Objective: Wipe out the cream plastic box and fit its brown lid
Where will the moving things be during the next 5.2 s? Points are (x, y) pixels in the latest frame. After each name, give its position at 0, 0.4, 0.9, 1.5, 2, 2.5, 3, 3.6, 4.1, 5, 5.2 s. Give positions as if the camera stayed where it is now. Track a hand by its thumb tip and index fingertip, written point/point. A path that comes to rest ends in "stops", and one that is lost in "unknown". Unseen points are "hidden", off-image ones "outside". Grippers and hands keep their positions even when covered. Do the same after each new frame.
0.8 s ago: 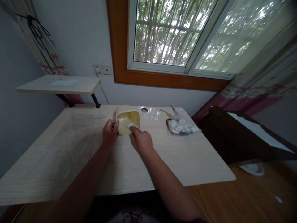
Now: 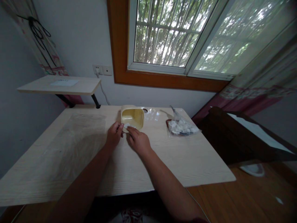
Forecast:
small white wipe: (127, 126) (133, 125) (131, 125) (130, 125) (132, 125) (132, 125) (134, 125) (132, 125) (132, 125) hidden hidden
right hand: (131, 136)/(127, 128) (135, 134)/(132, 127) (133, 135)/(130, 127) (133, 136)/(129, 127) (132, 136)/(130, 127) (134, 135)/(132, 126) (134, 136)/(132, 126) (133, 136)/(132, 127) (133, 136)/(131, 127) (124, 127)/(125, 127) (124, 127)/(124, 125)

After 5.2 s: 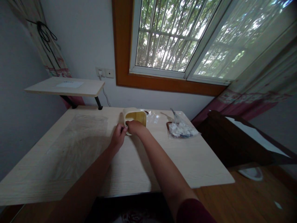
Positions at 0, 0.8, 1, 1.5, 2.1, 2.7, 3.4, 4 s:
small white wipe: hidden hidden hidden hidden hidden (144, 120) (139, 127) (134, 133)
left hand: (127, 128)/(125, 130) (127, 128)/(126, 131) (127, 128)/(126, 131) (126, 127)/(125, 130) (125, 126)/(123, 129) (128, 128)/(125, 132) (125, 127)/(122, 132) (121, 126)/(119, 131)
right hand: (126, 128)/(127, 126) (130, 126)/(133, 121) (131, 125)/(134, 118) (132, 122)/(134, 119) (130, 131)/(132, 130) (144, 127)/(142, 121) (143, 134)/(142, 133) (140, 137)/(137, 134)

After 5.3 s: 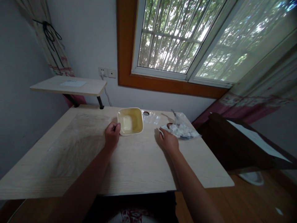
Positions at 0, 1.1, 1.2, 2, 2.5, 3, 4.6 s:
left hand: (119, 124)/(117, 131) (121, 115)/(117, 120) (123, 115)/(118, 120) (112, 122)/(109, 126) (95, 147)/(94, 137) (98, 148)/(98, 137) (99, 128)/(100, 129)
right hand: (161, 134)/(160, 129) (153, 139)/(149, 134) (153, 139)/(149, 134) (154, 139)/(150, 134) stops

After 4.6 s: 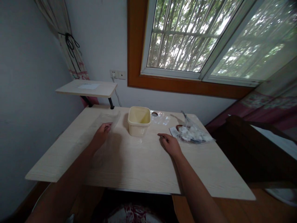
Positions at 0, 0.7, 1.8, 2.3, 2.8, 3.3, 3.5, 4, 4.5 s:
clear plastic bag: (98, 136) hidden (107, 143) (106, 148) (107, 150) (108, 148) (108, 145) (115, 127) (121, 132)
right hand: (163, 138)/(158, 135) (164, 137)/(160, 134) (157, 141)/(153, 138) (156, 143)/(151, 139) (136, 151)/(135, 136) (125, 150)/(123, 147) (126, 145)/(123, 142) (139, 131)/(137, 130) (136, 131)/(134, 122)

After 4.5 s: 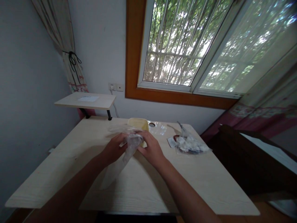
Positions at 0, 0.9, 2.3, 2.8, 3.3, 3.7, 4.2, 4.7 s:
clear plastic bag: (125, 147) (151, 125) (151, 116) (138, 117) (138, 117) (138, 122) (139, 119) (140, 127)
left hand: (128, 143)/(131, 139) (127, 128)/(129, 125) (129, 119)/(130, 119) (126, 121)/(130, 113) (124, 120)/(125, 119) (119, 123)/(120, 121) (130, 121)/(131, 118) (133, 127)/(130, 124)
right hand: (136, 144)/(134, 135) (166, 128)/(169, 128) (159, 120)/(157, 118) (146, 124)/(143, 122) (151, 124)/(150, 123) (153, 128)/(153, 126) (152, 125)/(152, 126) (147, 131)/(151, 133)

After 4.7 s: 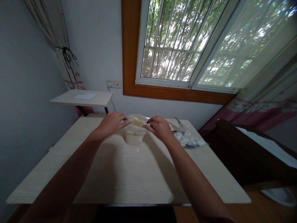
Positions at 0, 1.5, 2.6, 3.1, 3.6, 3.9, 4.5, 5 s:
cream plastic box: (135, 132) (135, 132) (136, 137) stops
clear plastic bag: (136, 123) (137, 126) (136, 132) (135, 133) (135, 135) stops
left hand: (130, 123)/(127, 121) (125, 122)/(126, 121) (127, 121)/(129, 122) (123, 128)/(126, 130) (121, 145)/(122, 140) (120, 144)/(121, 141) (121, 146)/(121, 146) (120, 147)/(121, 147)

